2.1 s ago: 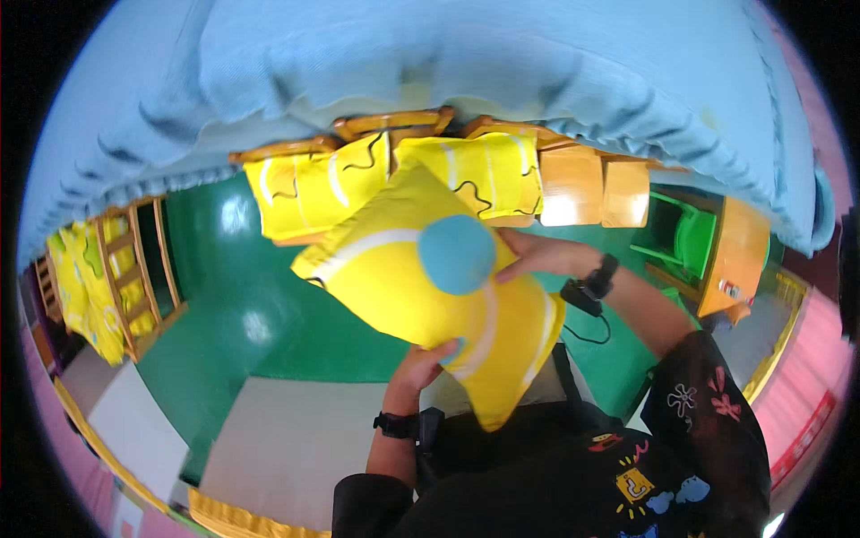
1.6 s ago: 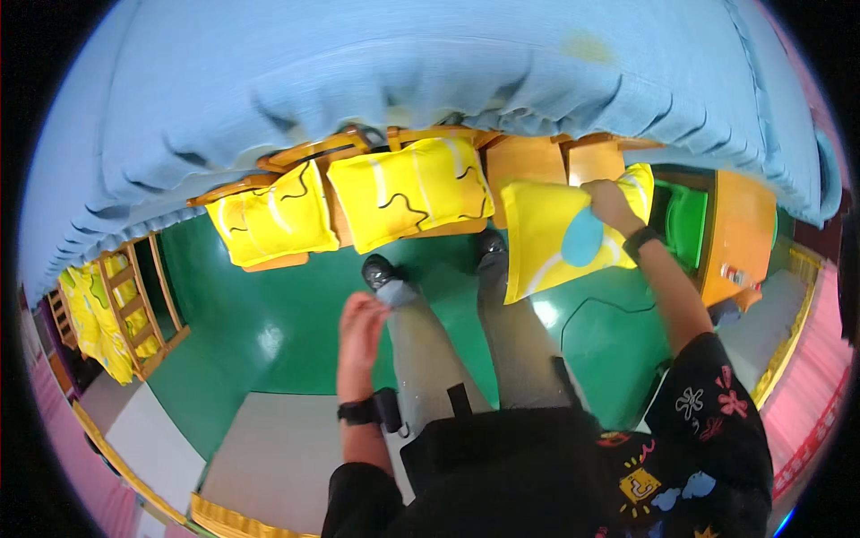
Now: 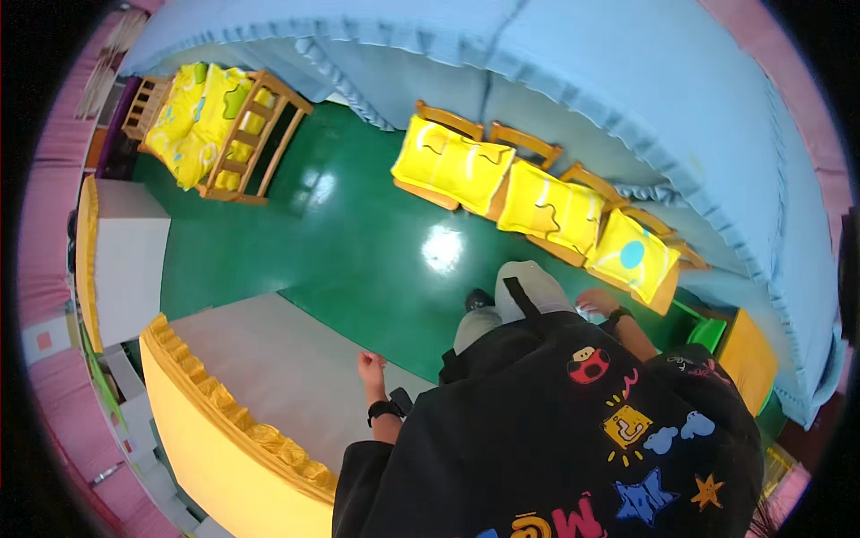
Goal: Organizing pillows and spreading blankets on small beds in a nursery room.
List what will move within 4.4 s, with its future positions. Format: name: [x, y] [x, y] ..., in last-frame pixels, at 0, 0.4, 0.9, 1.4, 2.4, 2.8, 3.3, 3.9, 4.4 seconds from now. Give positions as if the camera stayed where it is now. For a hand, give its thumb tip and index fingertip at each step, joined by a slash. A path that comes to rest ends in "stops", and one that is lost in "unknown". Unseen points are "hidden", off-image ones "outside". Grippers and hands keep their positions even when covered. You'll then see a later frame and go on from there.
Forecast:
yellow blanket with stars and circles: [212, 128] [212, 128] [212, 128] [212, 128] [212, 128] [219, 116] [187, 111] [134, 152] [108, 149]
left hand: [376, 354]/[373, 355] [363, 349]/[361, 351] [263, 311]/[261, 315] [183, 246]/[182, 250] [158, 172]/[160, 172] [190, 139]/[189, 141] [164, 139]/[166, 141] [86, 197]/[89, 192] [77, 184]/[78, 182]
right hand: [585, 297]/[580, 301] [544, 246]/[544, 247] [315, 143]/[316, 146] [292, 155]/[297, 155] [203, 165]/[210, 168] [212, 171]/[220, 181] [189, 128]/[191, 129] [171, 89]/[171, 83] [113, 125]/[115, 120]

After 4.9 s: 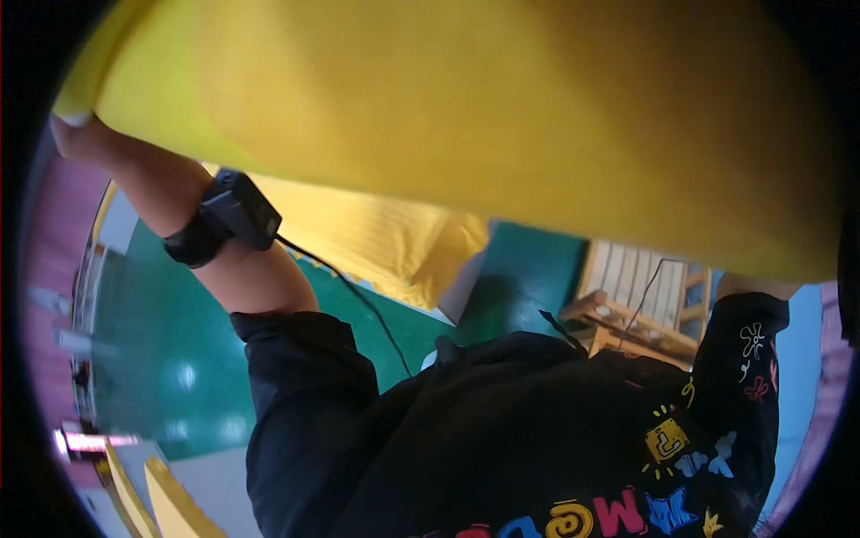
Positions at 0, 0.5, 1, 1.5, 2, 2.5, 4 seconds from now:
yellow blanket with stars and circles: [457, 114] [344, 211] [303, 221] [369, 173] [439, 148] [442, 149] [542, 88]
left hand: [183, 131]/[194, 117] [300, 330]/[300, 329] [304, 311]/[303, 303] [357, 316]/[334, 294] [439, 230]/[429, 215] [414, 185]/[400, 214] [652, 181]/[649, 195]
right hand: [750, 156]/[747, 151] [517, 215]/[530, 227] [330, 307]/[318, 274] [522, 96]/[515, 94] [604, 162]/[602, 158] [606, 144]/[608, 143] [460, 28]/[443, 31]

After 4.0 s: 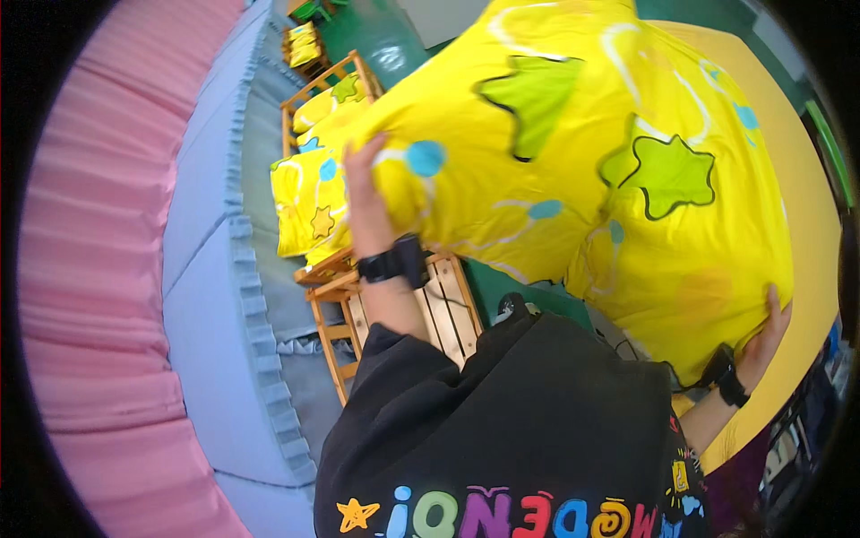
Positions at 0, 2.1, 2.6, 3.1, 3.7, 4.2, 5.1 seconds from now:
yellow blanket with stars and circles: [591, 175] [374, 278] [368, 319] [358, 324] [349, 312] [380, 381] [405, 380]
left hand: [387, 141]/[385, 124] [440, 388]/[434, 393] [398, 243]/[401, 244] [428, 292]/[424, 301] [400, 360]/[398, 369] [442, 412]/[442, 415] [445, 399]/[455, 404]
right hand: [772, 287]/[780, 272] [374, 101]/[373, 101] [410, 351]/[393, 364] [309, 310]/[313, 318] [275, 225]/[280, 232] [356, 421]/[353, 419] [384, 410]/[381, 407]

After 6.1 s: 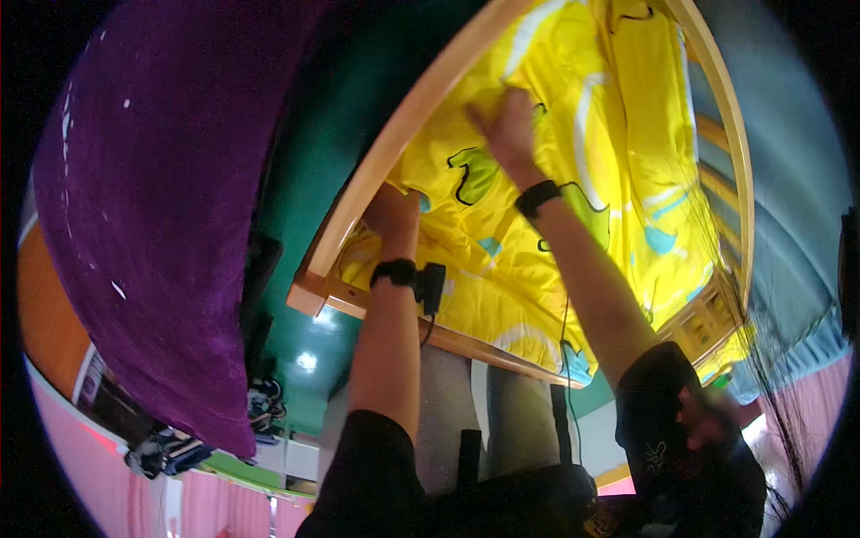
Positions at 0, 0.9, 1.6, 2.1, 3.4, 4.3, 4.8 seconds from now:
yellow blanket with stars and circles: [564, 208] [512, 190] [538, 196] [569, 221] [612, 266] [653, 313] [659, 319]
left hand: [396, 185]/[370, 170] [400, 205]/[379, 182] [423, 236]/[407, 215] [448, 281]/[421, 246] [525, 308]/[522, 306] [621, 333]/[642, 292] [647, 368]/[655, 356]
right hand: [468, 109]/[501, 88] [498, 51]/[510, 39] [550, 169]/[563, 131] [560, 349]/[562, 339] [630, 319]/[638, 320] [582, 443]/[579, 433] [664, 334]/[650, 322]

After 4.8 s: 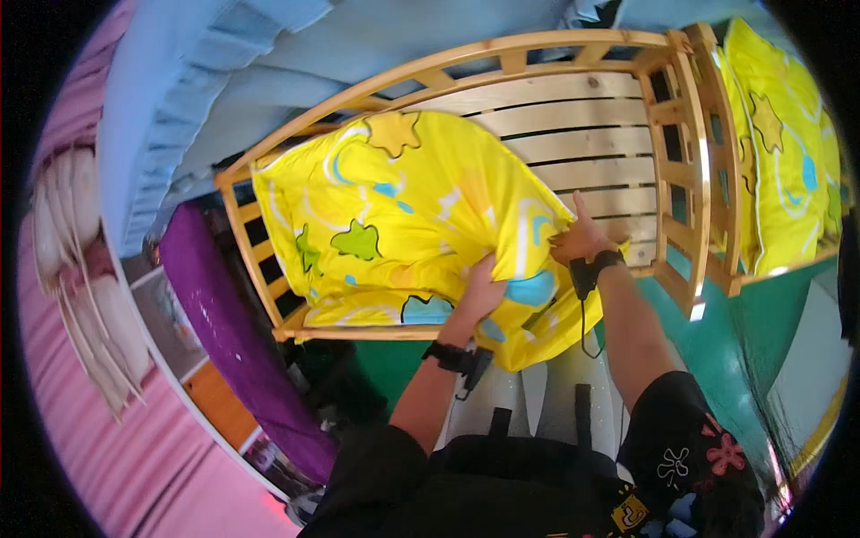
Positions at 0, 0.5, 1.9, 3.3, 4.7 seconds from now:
yellow blanket with stars and circles: [423, 229] [460, 213] [481, 188] [536, 170] [511, 218]
left hand: [501, 275]/[506, 253] [543, 242]/[533, 213] [470, 106]/[452, 89] [522, 201]/[526, 186] [536, 335]/[541, 283]
right hand: [569, 208]/[547, 215] [626, 99]/[620, 90] [656, 98]/[651, 89] [617, 310]/[618, 302] [688, 290]/[684, 282]

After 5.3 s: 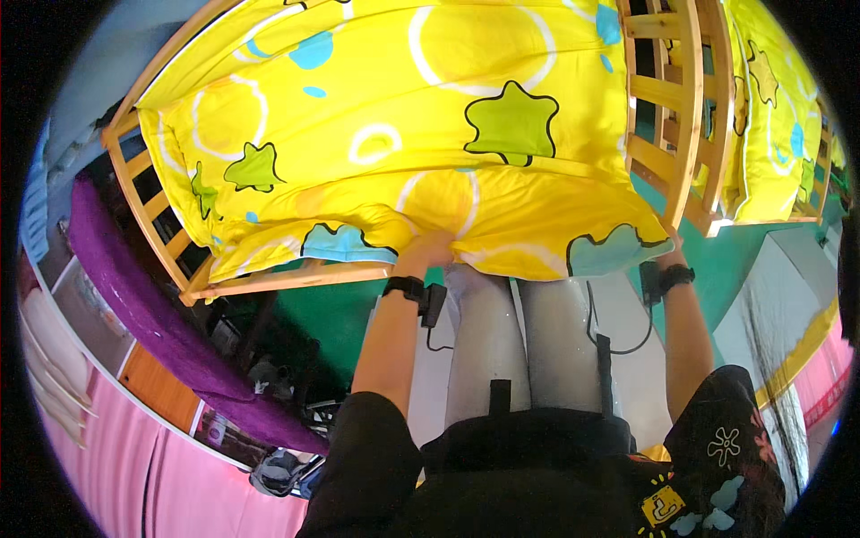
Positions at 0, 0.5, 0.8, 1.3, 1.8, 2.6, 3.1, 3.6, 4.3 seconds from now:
yellow blanket with stars and circles: [396, 141] [399, 138] [387, 125] [395, 103] [412, 88] [439, 82] [430, 92] [442, 116] [422, 134]
left hand: [452, 248]/[451, 239] [442, 195]/[427, 161] [448, 205]/[420, 169] [401, 23]/[374, 26] outside/[441, 5] outside outside [450, 33]/[422, 3] [496, 210]/[486, 169]
right hand: [650, 223]/[649, 216] [602, 139]/[619, 119] [565, 38]/[586, 41] outside [577, 115]/[571, 101] outside outside [567, 37]/[571, 28] [596, 193]/[622, 189]

